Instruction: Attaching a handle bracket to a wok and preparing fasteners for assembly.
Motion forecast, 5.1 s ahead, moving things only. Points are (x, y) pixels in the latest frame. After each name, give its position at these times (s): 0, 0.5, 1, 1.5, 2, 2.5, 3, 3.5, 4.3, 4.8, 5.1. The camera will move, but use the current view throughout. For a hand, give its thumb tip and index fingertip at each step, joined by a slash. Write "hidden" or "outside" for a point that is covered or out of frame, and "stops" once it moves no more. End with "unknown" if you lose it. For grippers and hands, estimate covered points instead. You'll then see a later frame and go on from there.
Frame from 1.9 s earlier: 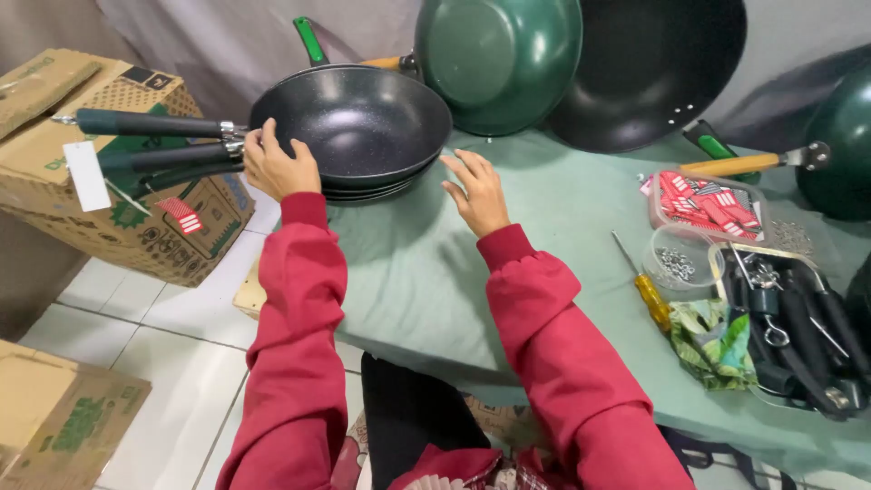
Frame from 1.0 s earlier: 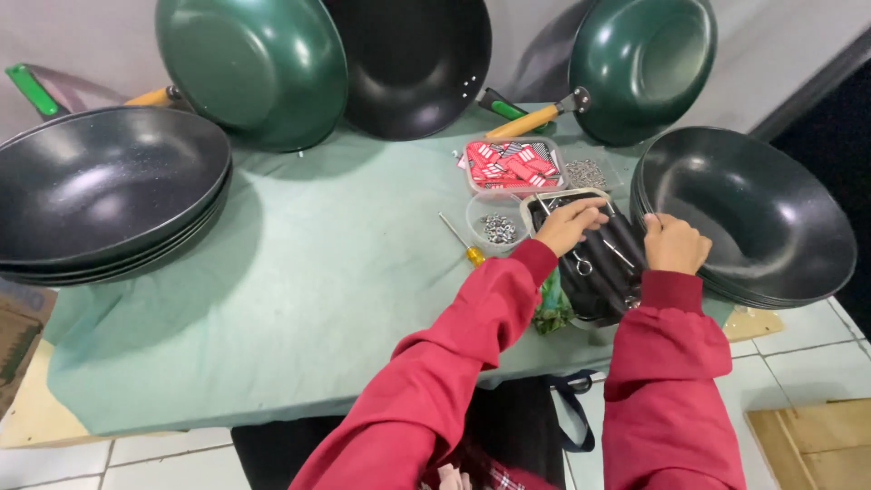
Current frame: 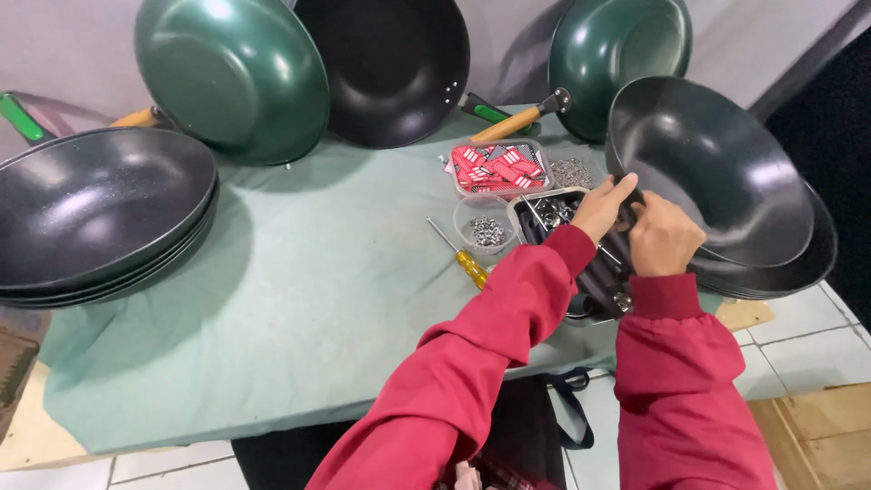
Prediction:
green wok with black interior, no handle: (708, 170) (436, 149) (336, 223) (331, 236) (293, 235) (277, 239) (293, 258) (306, 230) (315, 218) stops
left hand: (642, 174)/(622, 176) (428, 202)/(397, 196) (348, 274)/(321, 275) (340, 305)/(337, 295) (329, 290)/(335, 297) (261, 289)/(278, 296) (277, 299)/(293, 289) (330, 275)/(330, 266) (318, 270)/(332, 269) stops
right hand: (636, 199)/(642, 197) (452, 229)/(432, 219) (369, 288)/(353, 287) (374, 295)/(367, 294) (387, 297)/(383, 274) (371, 334)/(387, 289) (416, 291)/(394, 261) (429, 253)/(403, 221) (553, 232)/(551, 227) (558, 273)/(564, 269) (552, 265)/(565, 264)

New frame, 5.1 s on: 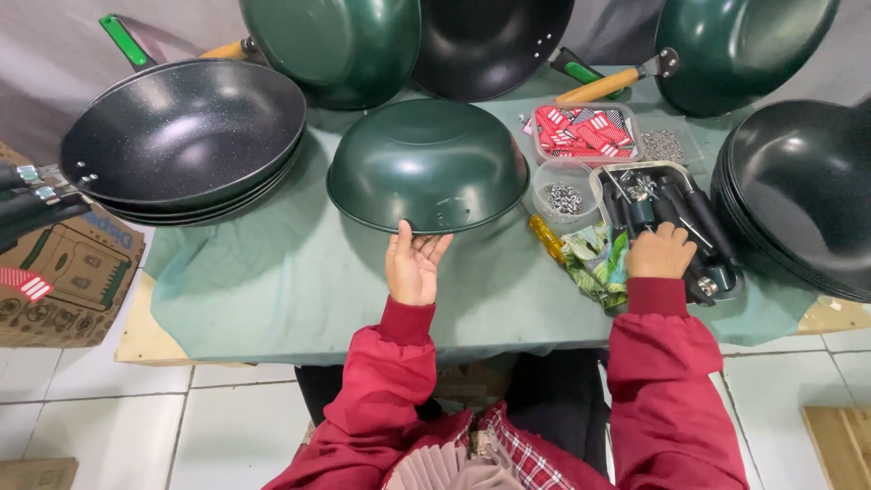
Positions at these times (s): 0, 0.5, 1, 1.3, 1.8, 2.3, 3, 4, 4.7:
green wok with black interior, no handle: (427, 165) (425, 167) (424, 160) (426, 159) (430, 162) (429, 164) (421, 175) (410, 183) (403, 183)
shiny metal handle bracket: hidden hidden hidden hidden hidden (651, 182) (586, 209) (433, 257) (422, 256)
left hand: (402, 222)/(414, 223) (400, 224)/(413, 230) (397, 216)/(408, 220) (402, 216)/(413, 217) (403, 217)/(416, 219) (407, 221)/(419, 222) (401, 229)/(443, 227) (413, 249)/(422, 248) (423, 246)/(422, 235)
right hand: (633, 243)/(647, 244) (669, 208)/(669, 201) (633, 172)/(623, 166) (631, 157)/(630, 152) (632, 192)/(630, 184) (648, 182)/(648, 170) (615, 215)/(618, 202) (437, 287)/(417, 295) (423, 288)/(401, 294)

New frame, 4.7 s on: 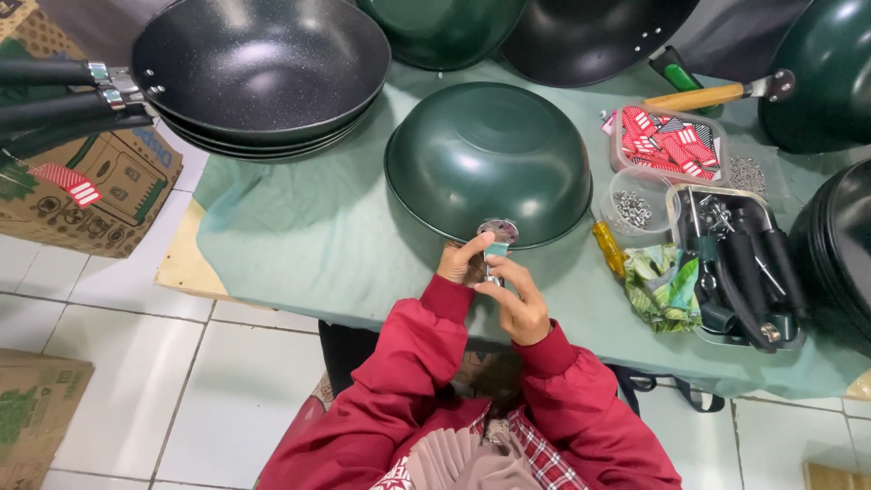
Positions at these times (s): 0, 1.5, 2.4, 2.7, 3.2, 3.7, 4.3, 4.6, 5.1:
right hand: (500, 281)/(476, 283) (499, 282)/(476, 284) (571, 264)/(557, 257) (710, 257)/(713, 244) (745, 250)/(744, 234) (641, 197)/(638, 193) (623, 194)/(627, 193) (627, 194)/(631, 194) (563, 222)/(564, 212)

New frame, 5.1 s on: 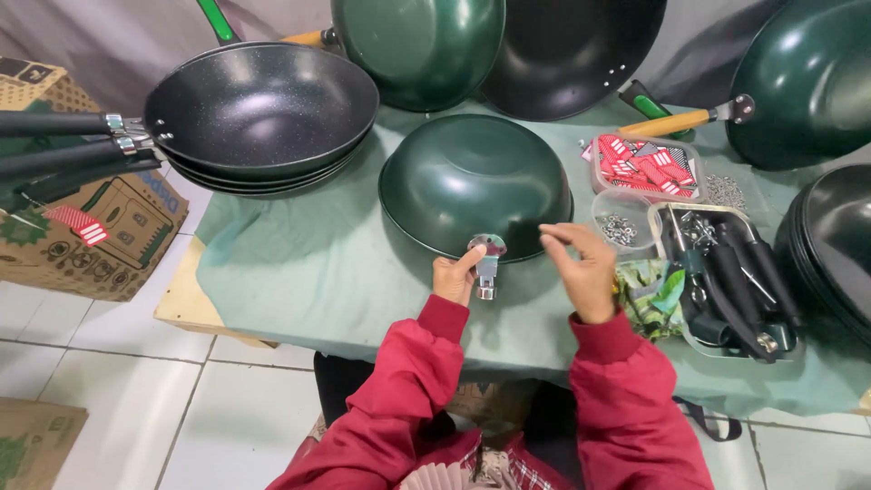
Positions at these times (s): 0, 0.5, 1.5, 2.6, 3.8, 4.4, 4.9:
small silver screw: (542, 230) (482, 248) (567, 242) hidden hidden hidden hidden
right hand: (543, 237)/(542, 227) (487, 253)/(486, 246) (573, 247)/(571, 241) (495, 246)/(496, 228) (498, 249)/(498, 242) (629, 206)/(630, 201) (619, 213)/(626, 215)

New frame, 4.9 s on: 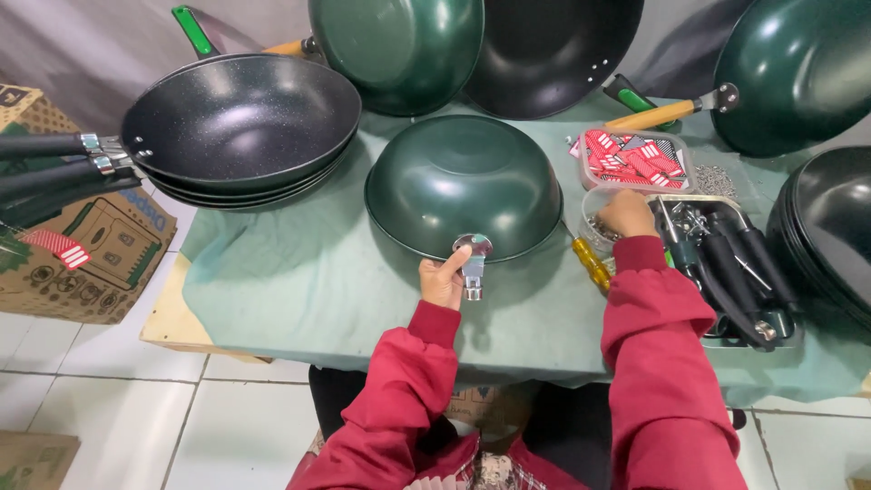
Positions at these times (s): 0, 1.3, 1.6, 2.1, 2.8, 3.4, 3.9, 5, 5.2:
green wok with black interior, no handle: (463, 188) (460, 188) (461, 190) (456, 197) (450, 199) stops
shiny metal handle bracket: (472, 264) (470, 265) (472, 265) (468, 274) (463, 284) stops
small silver nut: hidden hidden hidden (479, 232) (449, 257) stops
right hand: (608, 210)/(615, 211) (599, 213)/(601, 213) (603, 208)/(608, 203) (483, 235)/(480, 226) (459, 258)/(454, 254) stops

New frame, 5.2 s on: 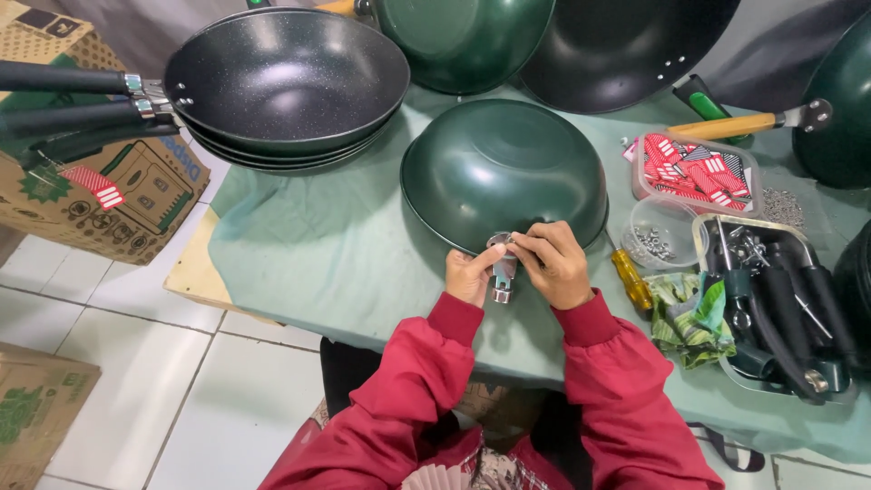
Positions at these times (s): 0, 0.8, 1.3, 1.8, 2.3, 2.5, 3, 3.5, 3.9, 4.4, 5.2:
right hand: (513, 238)/(515, 234) (511, 239)/(509, 236) (520, 241)/(516, 237) (549, 242)/(513, 236) (552, 241)/(516, 234) (554, 240)/(517, 234) (553, 241)/(519, 242) (552, 241)/(517, 242) (521, 238)/(511, 231) (510, 239)/(509, 234) (510, 237)/(509, 234)

